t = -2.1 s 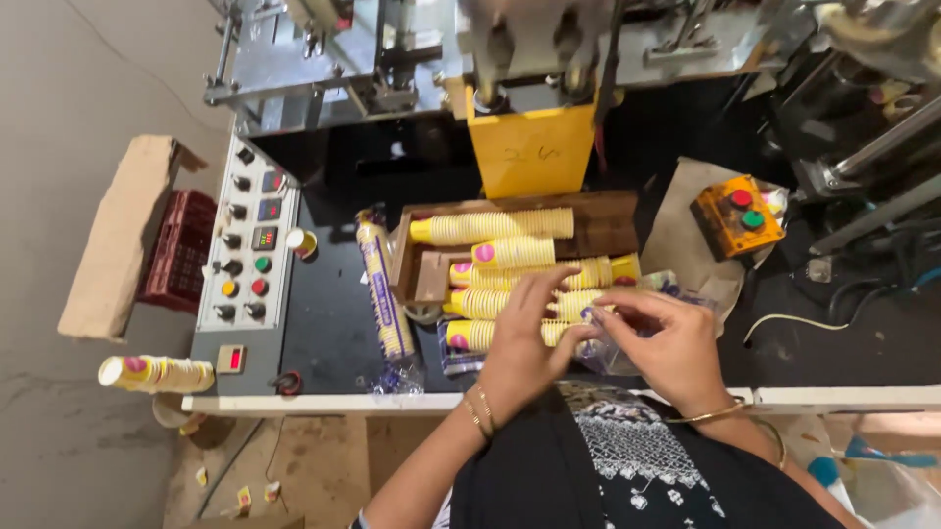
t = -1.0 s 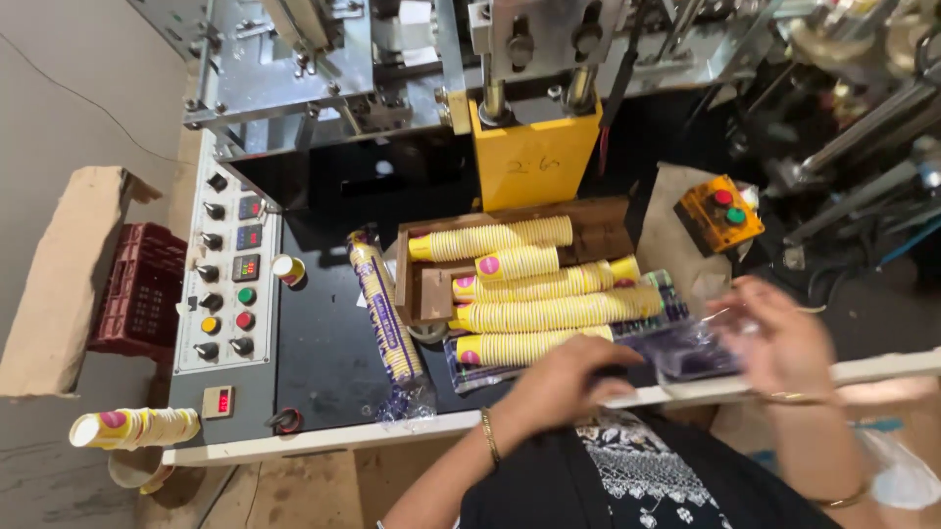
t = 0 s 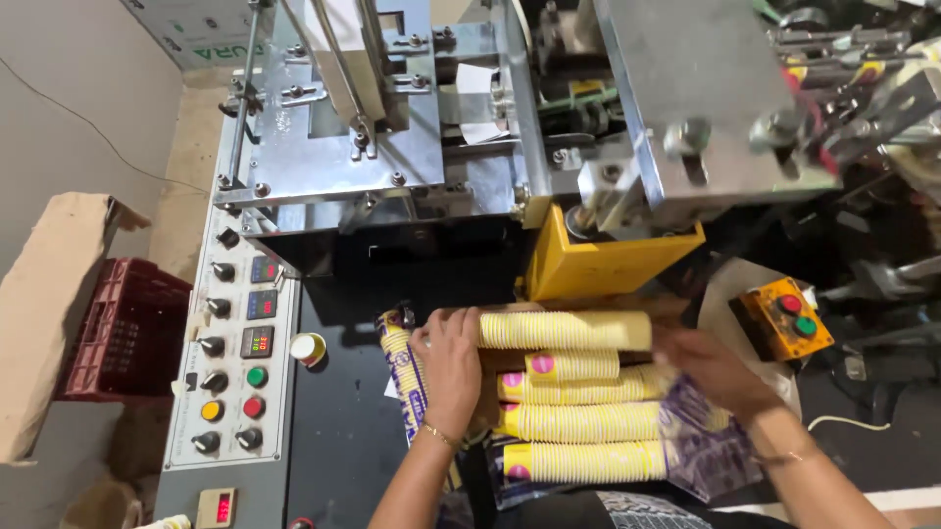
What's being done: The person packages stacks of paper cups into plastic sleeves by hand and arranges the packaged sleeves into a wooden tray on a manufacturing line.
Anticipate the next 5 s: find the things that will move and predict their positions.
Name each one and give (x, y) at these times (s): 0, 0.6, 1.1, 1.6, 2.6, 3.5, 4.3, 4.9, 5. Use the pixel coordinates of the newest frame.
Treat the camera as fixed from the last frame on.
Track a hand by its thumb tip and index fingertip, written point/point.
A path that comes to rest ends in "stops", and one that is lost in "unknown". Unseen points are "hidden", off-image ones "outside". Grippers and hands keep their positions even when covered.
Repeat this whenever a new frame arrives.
clear plastic sleeve with purple print: (703, 438) (831, 520) outside outside outside outside (892, 314) (907, 246) (879, 249)
stack of yellow paper cups: (551, 331) (610, 460) (760, 528) (766, 506) (768, 504) outside (807, 520) (829, 521) (845, 515)
left hand: (470, 338)/(473, 309) (621, 316)/(624, 277) (931, 394)/(938, 325) (918, 387)/(937, 315) (888, 391)/(916, 339) outside outside outside (940, 402)/(934, 314)
right hand: (664, 356)/(661, 360) (896, 466)/(884, 464) outside outside outside outside outside outside outside

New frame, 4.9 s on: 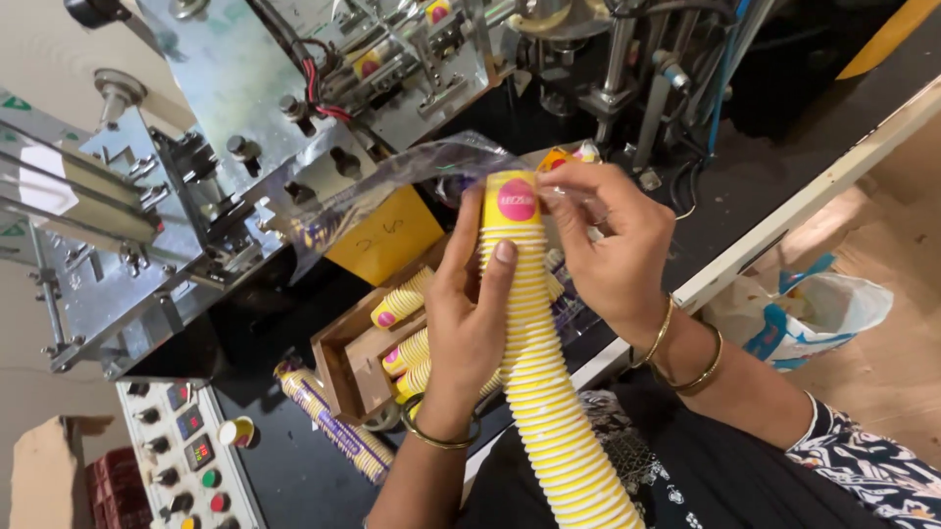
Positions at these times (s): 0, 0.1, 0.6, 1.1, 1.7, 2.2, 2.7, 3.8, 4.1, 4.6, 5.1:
clear plastic sleeve with purple print: (404, 176) (399, 186) (383, 211) (604, 332) (618, 340) (643, 403) (580, 353) (506, 422) (512, 362) (537, 351) (551, 380)
stack of yellow paper cups: (537, 367) (543, 357) (554, 355) (602, 353) (615, 333) (638, 403) (576, 355) hidden hidden (535, 363) (551, 386)
left hand: (513, 248)/(481, 186) (503, 251)/(482, 196) (490, 283)/(470, 277) outside (600, 353)/(571, 359) (608, 347)/(582, 351) (532, 390)/(545, 329) (505, 393)/(521, 400) (512, 395)/(508, 378) (517, 377)/(521, 335) (536, 373)/(536, 376)
right hand: (546, 192)/(553, 172) (558, 194)/(566, 176) (582, 233)/(587, 232) outside/(705, 513) (655, 330)/(676, 337) (658, 324)/(683, 328) (647, 309)/(637, 300) (503, 417)/(493, 412) (512, 383)/(510, 337) (556, 360)/(560, 338) (574, 398)/(576, 348)

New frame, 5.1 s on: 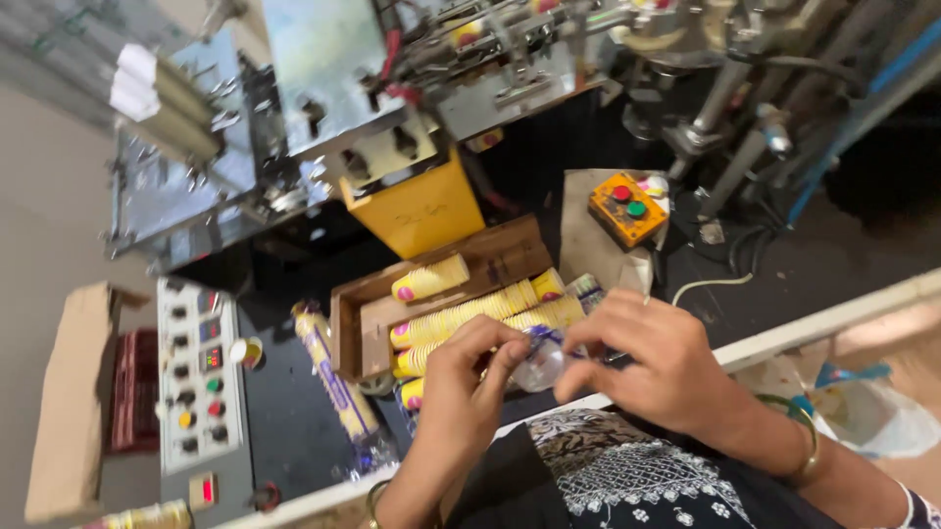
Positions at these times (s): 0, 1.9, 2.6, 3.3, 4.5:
short stack of yellow paper cups: (431, 278) (431, 278) (452, 281) (405, 296) (410, 291)
stack of yellow paper cups: (475, 312) (475, 312) (475, 312) (483, 305) (468, 260)
left hand: (528, 350)/(527, 353) (323, 527)/(313, 518) (460, 306)/(479, 276) (438, 336)/(439, 317) (437, 287)/(435, 262)
right hand: (556, 385)/(573, 339) (586, 335)/(590, 314) (589, 297)/(599, 282) (579, 291)/(585, 282) (553, 264)/(564, 235)

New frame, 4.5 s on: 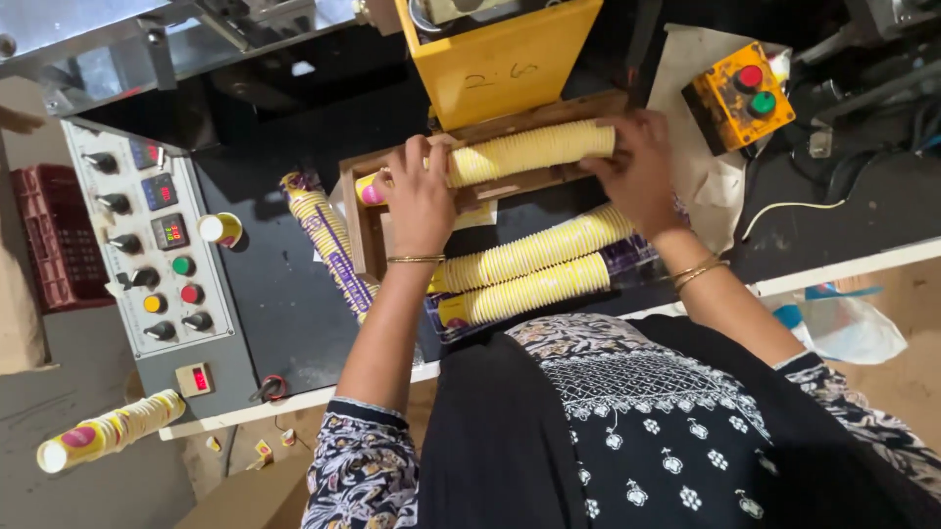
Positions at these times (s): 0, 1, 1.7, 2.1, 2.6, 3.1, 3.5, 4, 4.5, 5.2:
stack of yellow paper cups: (507, 154) (453, 169) (451, 168) (442, 173) (456, 177) (456, 177) (445, 170) (434, 179) stops
stack of yellow paper cups: (525, 291) (525, 291) (525, 291) (525, 291) (525, 291) (525, 291) (525, 291) (516, 293) (515, 272) (466, 214)
short stack of yellow paper cups: hidden (625, 150) (555, 209) stops
yellow paper cup: hidden hidden hidden (603, 139) (599, 182) (575, 145) (531, 137) hidden hidden hidden
left hand: (440, 178)/(440, 145) (547, 167)/(536, 125) (537, 168)/(524, 134) (529, 172)/(519, 146) (445, 262)/(442, 245) (483, 238)/(481, 215) (441, 249)/(436, 230) (453, 331)/(451, 286) (439, 304)/(447, 260) (465, 318)/(461, 294)
right hand: (592, 156)/(613, 119) (613, 178)/(611, 138) (554, 144)/(557, 138) (610, 145)/(618, 144) (603, 187)/(607, 186) (582, 162)/(584, 155) (540, 147)/(536, 144) (595, 241)/(600, 237) (575, 257)/(583, 248) (572, 284)/(559, 267)

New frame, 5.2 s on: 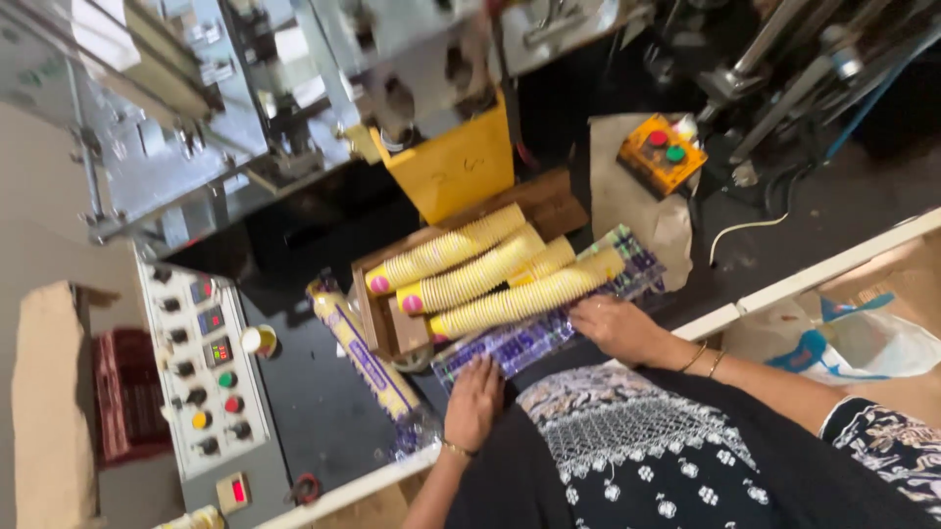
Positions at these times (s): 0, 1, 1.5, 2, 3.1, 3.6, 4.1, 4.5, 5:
clear plastic sleeve with purple print: hidden (524, 290) (593, 209) (585, 318) (614, 318) (688, 346) (767, 395) (894, 401) (865, 367)
left hand: (499, 384)/(491, 360) (444, 348)/(444, 329) (519, 364)/(511, 337) (575, 396)/(534, 329) (390, 345)/(391, 337) (492, 350)/(501, 357) (639, 350)/(638, 347) (926, 386)/(932, 322) (905, 389)/(884, 367)
right hand: (587, 329)/(572, 316) (619, 253)/(615, 251) (705, 211)/(672, 184) (591, 304)/(634, 295) (849, 284)/(826, 269) (868, 322)/(865, 309) (880, 353)/(862, 341) (864, 372)/(871, 364) (838, 361)/(850, 373)

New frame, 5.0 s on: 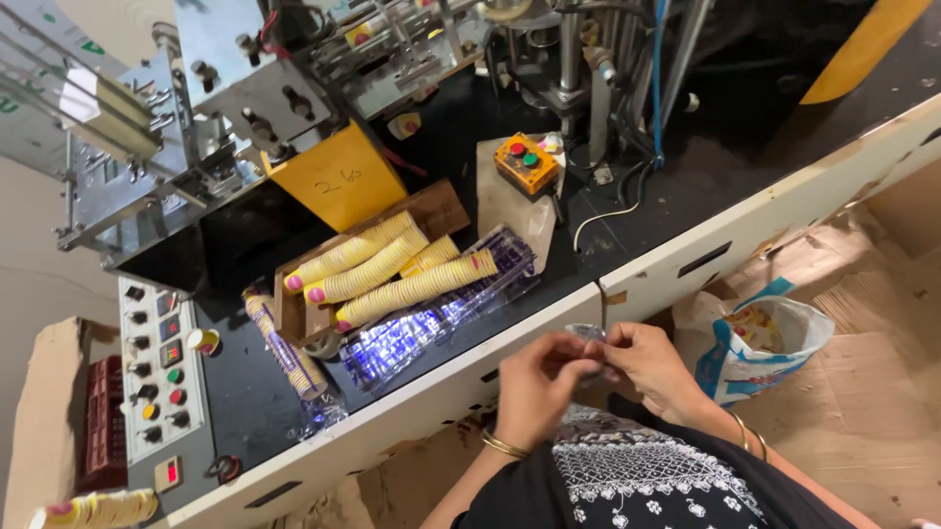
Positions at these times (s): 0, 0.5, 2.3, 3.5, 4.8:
stack of yellow paper cups: (350, 254) (350, 254) (350, 254) (368, 281) (424, 376)
clear plastic sleeve with purple print: (588, 350) (571, 350) (557, 282) (508, 270) (465, 253)
left hand: (584, 361)/(574, 346) (538, 343)/(530, 329) (499, 323)/(496, 323) (300, 313)/(301, 303) (395, 255)/(416, 222)
right hand: (591, 348)/(603, 358) (591, 331)/(608, 340) (540, 308)/(548, 307) (426, 265)/(428, 265) (429, 191)/(442, 193)

